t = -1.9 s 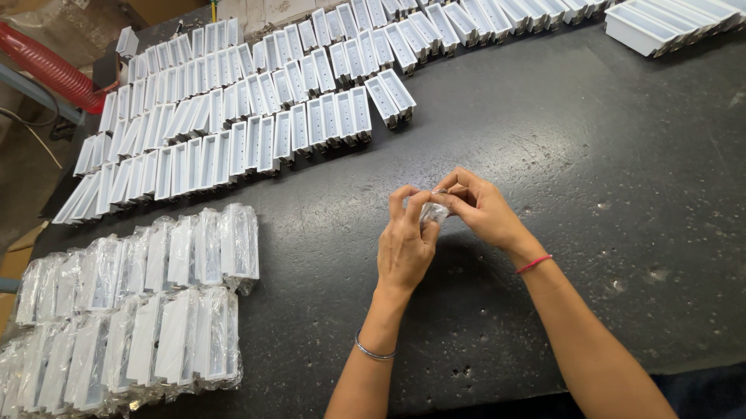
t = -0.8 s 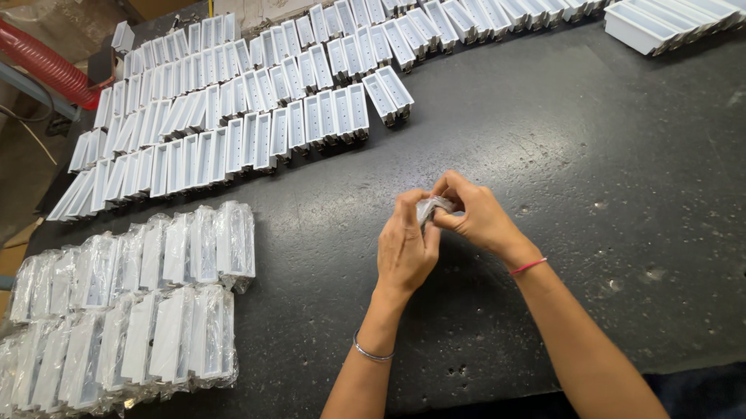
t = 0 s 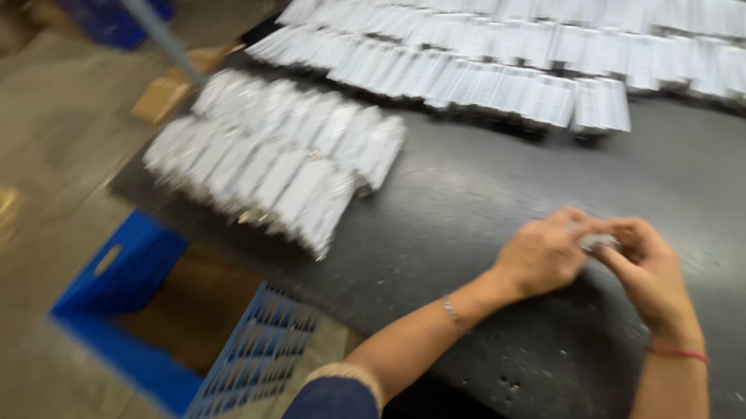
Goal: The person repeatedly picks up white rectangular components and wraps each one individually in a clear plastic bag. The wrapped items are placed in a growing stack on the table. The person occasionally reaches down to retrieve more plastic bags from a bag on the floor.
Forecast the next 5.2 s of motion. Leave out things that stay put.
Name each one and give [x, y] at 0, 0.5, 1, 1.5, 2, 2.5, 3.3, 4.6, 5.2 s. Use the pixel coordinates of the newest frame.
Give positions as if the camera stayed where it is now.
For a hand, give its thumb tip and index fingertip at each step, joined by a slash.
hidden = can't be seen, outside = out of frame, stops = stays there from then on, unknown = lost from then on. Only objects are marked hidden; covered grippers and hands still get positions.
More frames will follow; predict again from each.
white component wrapped in plastic: [596, 243] [485, 139] [289, 108] [278, 116] hidden hidden hidden hidden hidden
white rectangular component: [509, 93] [509, 93] [509, 93] [509, 93] [509, 93] [507, 84] [503, 85] [667, 261] [657, 260]
group of three white components: [548, 100] [548, 100] [548, 100] [548, 100] [548, 100] [541, 93] [537, 92] [724, 292] [717, 291]
pair of white components: [601, 107] [601, 107] [601, 107] [601, 107] [601, 107] [601, 107] [590, 97] outside outside
left hand: [576, 250]/[599, 224] [490, 140]/[484, 128] [297, 76]/[297, 64] [311, 86]/[302, 50] [549, 137]/[569, 100] [548, 125]/[555, 113] [532, 127]/[548, 124] [691, 342]/[722, 340] [674, 335]/[712, 330]
right hand: [597, 250]/[601, 231] [586, 243]/[587, 219] [584, 242]/[581, 226] [567, 250]/[568, 234] [566, 249]/[564, 235] [572, 194]/[576, 176] [566, 136]/[578, 120] outside outside

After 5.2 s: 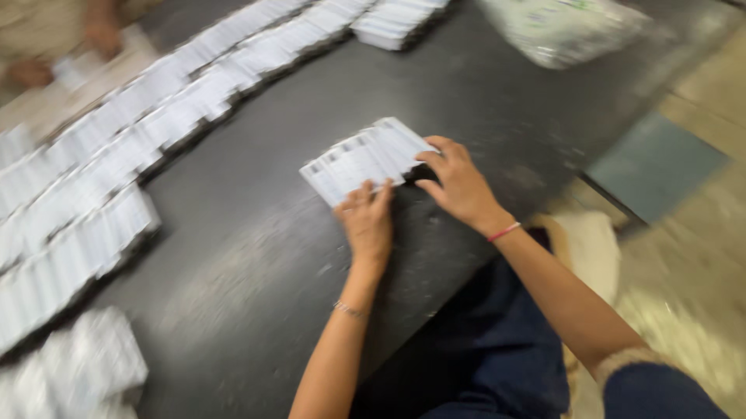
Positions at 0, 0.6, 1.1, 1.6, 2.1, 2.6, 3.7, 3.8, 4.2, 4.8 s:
clear plastic bag: hidden hidden hidden [591, 264] [360, 139] [259, 224] [288, 253] [289, 254] [285, 255] [265, 229]
left hand: [383, 199]/[387, 179] [372, 206]/[358, 182] [364, 204]/[349, 181] [347, 202]/[332, 190] [275, 222]/[269, 203] [219, 224]/[221, 218] [263, 223]/[259, 218] [261, 223]/[257, 223] [252, 226]/[248, 235] [215, 236]/[230, 235]
right hand: [424, 184]/[424, 159] [582, 256]/[579, 260] [542, 255]/[557, 257] [617, 255]/[612, 245] [396, 145]/[388, 138] [287, 185]/[286, 192] [291, 218]/[290, 208] [294, 223]/[297, 216] [294, 225]/[276, 216] [290, 229]/[273, 176]

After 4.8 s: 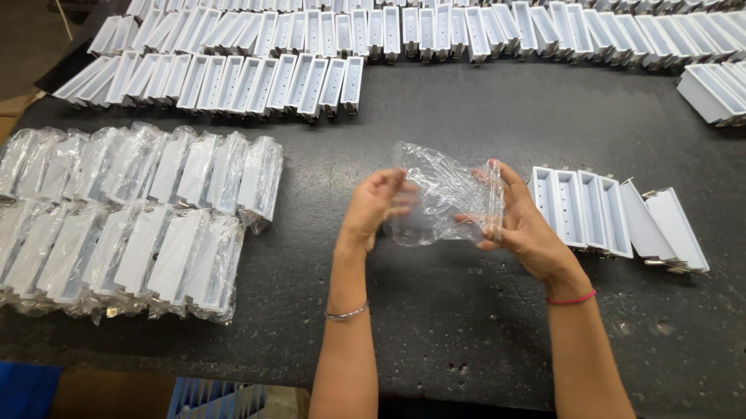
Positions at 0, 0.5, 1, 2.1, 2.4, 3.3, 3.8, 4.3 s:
white rectangular component: [544, 203] [544, 203] [544, 203] [544, 203] [534, 196] [448, 190] [436, 196] [430, 190]
clear plastic bag: [444, 200] [437, 192] [435, 196] [399, 178] [395, 172] [433, 198] [428, 198] [423, 193]
left hand: [399, 169]/[402, 175] [393, 169]/[391, 175] [384, 168]/[384, 173] [427, 196]/[420, 181] [422, 191]/[427, 187] [473, 238]/[495, 190] [473, 238]/[488, 185] [467, 223]/[476, 170]
right hand: [478, 227]/[494, 159] [480, 215]/[493, 165] [484, 225]/[493, 163] [507, 203]/[529, 186] [521, 217]/[535, 213] [480, 218]/[467, 200] [467, 235]/[464, 220] [456, 229]/[455, 203]

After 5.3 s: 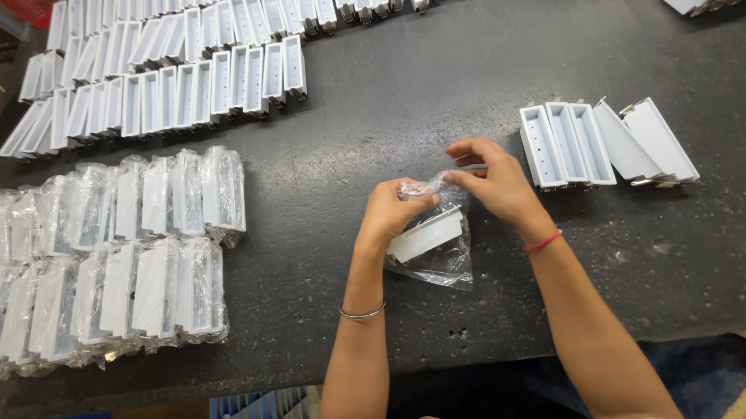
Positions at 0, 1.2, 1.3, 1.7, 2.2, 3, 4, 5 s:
white rectangular component: [425, 236] [438, 231] [437, 239] [441, 227] [438, 206] [432, 202] [432, 206] [428, 180]
clear plastic bag: [431, 236] [417, 227] [416, 234] [423, 219] [422, 195] [427, 192] [435, 196] [434, 175]
left hand: [435, 200]/[426, 194] [378, 171]/[382, 150] [399, 187]/[403, 159] [342, 149]/[348, 145] [368, 161]/[364, 161] [421, 175]/[415, 172] [427, 181]/[417, 154] [432, 175]/[419, 148]
right hand: [450, 176]/[451, 155] [443, 205]/[432, 203] [439, 212]/[430, 210] [448, 196]/[438, 194] [453, 177]/[443, 175] [450, 177]/[441, 166] [446, 183]/[437, 166] [461, 157]/[457, 139]

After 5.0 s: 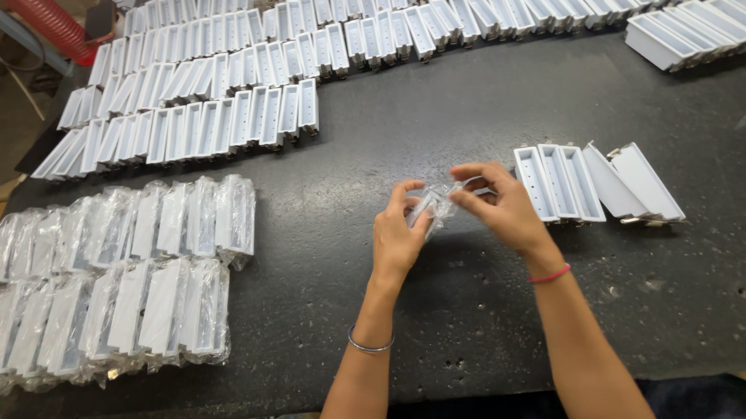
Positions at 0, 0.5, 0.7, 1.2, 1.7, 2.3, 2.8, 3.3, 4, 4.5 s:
left hand: [431, 209]/[419, 183] [432, 208]/[420, 189] [431, 211]/[418, 192] [434, 213]/[420, 193] [435, 217]/[432, 185] [425, 217]/[439, 190] [420, 213]/[437, 190] [427, 215]/[438, 191] [436, 219]/[445, 196] [433, 216]/[442, 196]
right hand: [457, 193]/[455, 177] [474, 179]/[463, 174] [457, 201]/[446, 182] [450, 207]/[438, 186] [450, 196]/[437, 190] [444, 200]/[439, 190] [459, 189]/[439, 189] [449, 198]/[436, 190] [452, 200]/[444, 190] [452, 206]/[440, 192]

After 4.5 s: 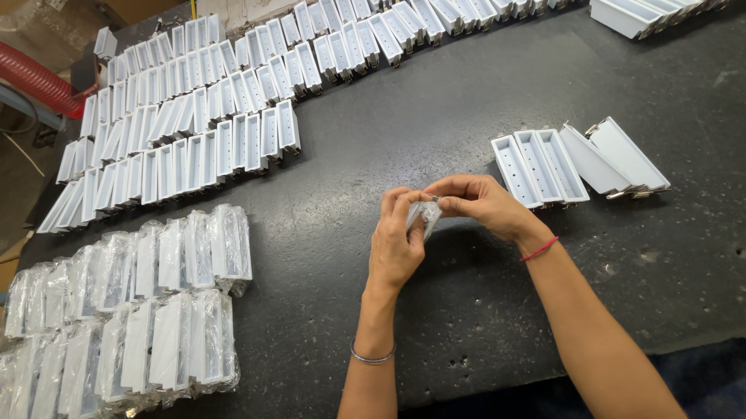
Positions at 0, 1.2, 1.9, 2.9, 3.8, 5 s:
white rectangular component: [423, 216] [421, 216] [429, 216] [421, 219] [436, 199] [146, 260]
clear plastic bag: [425, 215] [423, 214] [430, 215] [423, 217] [436, 199] [146, 260]
left hand: [420, 217]/[424, 196] [423, 215]/[423, 194] [424, 220]/[431, 195] [425, 219]/[423, 198] [430, 210]/[428, 187] [136, 229]/[103, 202]
right hand: [438, 204]/[425, 192] [432, 211]/[421, 194] [436, 196]/[436, 191] [442, 204]/[430, 191] [446, 197]/[443, 182] [436, 196]/[429, 183]

